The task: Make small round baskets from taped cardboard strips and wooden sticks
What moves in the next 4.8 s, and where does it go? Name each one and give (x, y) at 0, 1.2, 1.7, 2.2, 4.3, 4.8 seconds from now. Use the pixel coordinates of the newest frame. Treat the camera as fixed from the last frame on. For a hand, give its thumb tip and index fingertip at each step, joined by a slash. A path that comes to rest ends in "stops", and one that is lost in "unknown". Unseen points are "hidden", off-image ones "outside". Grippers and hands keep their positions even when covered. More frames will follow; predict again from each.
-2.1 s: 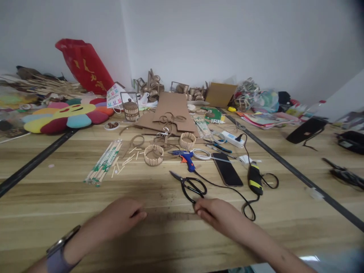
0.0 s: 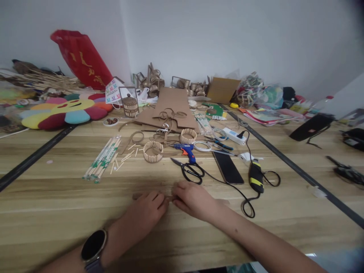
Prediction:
long brown cardboard strip: (171, 199) (170, 198) (171, 198) (170, 198) (185, 195) (185, 195)
right hand: (175, 200)/(175, 200) (175, 197)/(173, 197) (177, 194)/(176, 195) (176, 196)/(174, 197) (208, 150)/(206, 155) (196, 142)/(198, 139)

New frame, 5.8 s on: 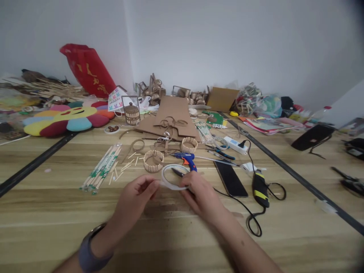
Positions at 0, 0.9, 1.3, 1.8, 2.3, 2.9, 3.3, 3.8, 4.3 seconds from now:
long brown cardboard strip: (176, 209) (176, 209) (171, 216) (165, 217) (161, 217) stops
white tape roll: (175, 177) (207, 223) (192, 233) (188, 232) (183, 232) stops
left hand: (160, 180)/(158, 187) (146, 192)/(153, 185) (151, 240)/(162, 223) (147, 246)/(152, 227) (138, 240)/(148, 229) (152, 209)/(154, 214) (146, 210)/(150, 215) (146, 212)/(150, 209) (145, 213)/(148, 214)
right hand: (182, 186)/(180, 189) (190, 199)/(195, 206) (171, 208)/(176, 210) (168, 213)/(173, 216) (164, 213)/(170, 217) (164, 212)/(169, 217) (164, 213)/(169, 219) stops

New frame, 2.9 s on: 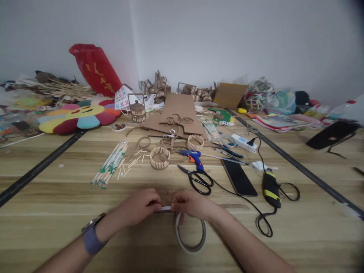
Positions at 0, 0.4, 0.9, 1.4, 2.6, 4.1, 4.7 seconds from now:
white tape roll: (191, 231) (190, 231) (190, 231) (191, 232) (191, 233) (195, 230) (199, 230)
left hand: (159, 205)/(160, 210) (153, 206)/(156, 211) (152, 208)/(157, 205) (151, 209)/(154, 210) (154, 204)/(157, 209) (150, 216)/(164, 220) (150, 215)/(165, 218)
right hand: (170, 209)/(175, 213) (170, 209)/(176, 215) (171, 209)/(176, 215) (173, 211)/(178, 217) (174, 211)/(179, 218) (176, 208)/(186, 217) (177, 211)/(182, 224)

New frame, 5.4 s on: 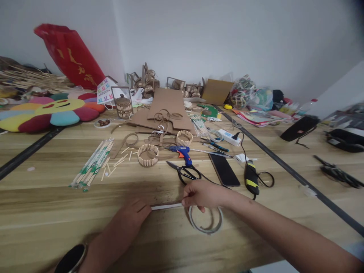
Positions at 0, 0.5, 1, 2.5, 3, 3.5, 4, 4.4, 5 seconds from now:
long brown cardboard strip: (172, 207) (172, 206) (173, 206) (171, 208) (178, 206) (179, 207) (180, 208) (177, 208) (190, 207)
white tape roll: (205, 215) (206, 217) (205, 217) (195, 220) (215, 218) (218, 220) stops
left hand: (136, 213)/(152, 216) (138, 212)/(156, 212) (138, 212)/(155, 211) (148, 218)/(165, 212) (154, 219)/(170, 211) (152, 216)/(170, 210) (150, 217)/(168, 211) (143, 214)/(156, 212) (186, 220)/(191, 218)
right hand: (183, 205)/(189, 210) (184, 203)/(189, 209) (185, 203)/(188, 209) (178, 203)/(180, 212) (197, 207)/(199, 211) (200, 208)/(204, 213) (204, 207)/(205, 215) (204, 207)/(206, 216) (202, 206)/(204, 214)

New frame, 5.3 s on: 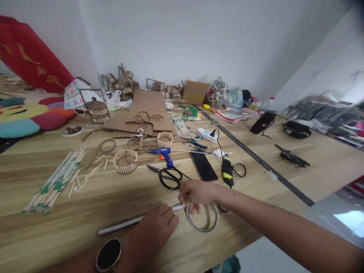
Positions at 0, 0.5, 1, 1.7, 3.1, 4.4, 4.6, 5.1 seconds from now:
long brown cardboard strip: (173, 209) (176, 207) (176, 207) (148, 218) (139, 247) (142, 179) (139, 166) (138, 209)
white tape roll: (202, 215) (212, 207) (215, 211) (216, 210) (202, 219) (205, 188) (188, 174) hidden
small round stick basket: (126, 162) (126, 162) (126, 162) (126, 162) (130, 150) (125, 193) stops
left hand: (169, 225)/(172, 227) (169, 219)/(172, 223) (168, 221)/(170, 224) (174, 215)/(182, 206) (140, 154)/(146, 153) (90, 185)/(86, 197) (102, 172)/(104, 174) (111, 214)/(121, 193)
right hand: (185, 202)/(185, 210) (193, 200)/(197, 207) (195, 204)/(199, 207) (196, 203)/(196, 202) (193, 218)/(195, 222) (189, 174)/(189, 181) (178, 164)/(177, 168) (153, 210)/(152, 213)

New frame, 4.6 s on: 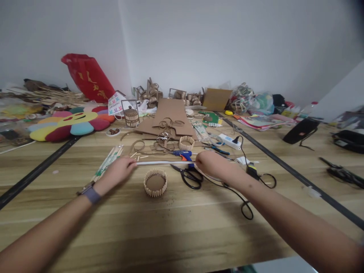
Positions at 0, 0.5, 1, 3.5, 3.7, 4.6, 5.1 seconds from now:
long brown cardboard strip: (166, 163) (165, 200) (159, 194) (179, 183) (178, 183) (172, 180) (167, 172)
white tape roll: (210, 175) hidden hidden hidden hidden hidden (190, 193)
small round stick basket: (155, 184) (155, 184) (156, 184) (143, 175) stops
left hand: (137, 165)/(137, 167) (144, 199)/(151, 185) (152, 191)/(148, 194) (176, 189)/(177, 193) (176, 189)/(176, 193) (167, 180)/(163, 188) (164, 178)/(162, 188)
right hand: (201, 165)/(200, 169) (178, 201)/(177, 205) (167, 197)/(167, 202) unknown

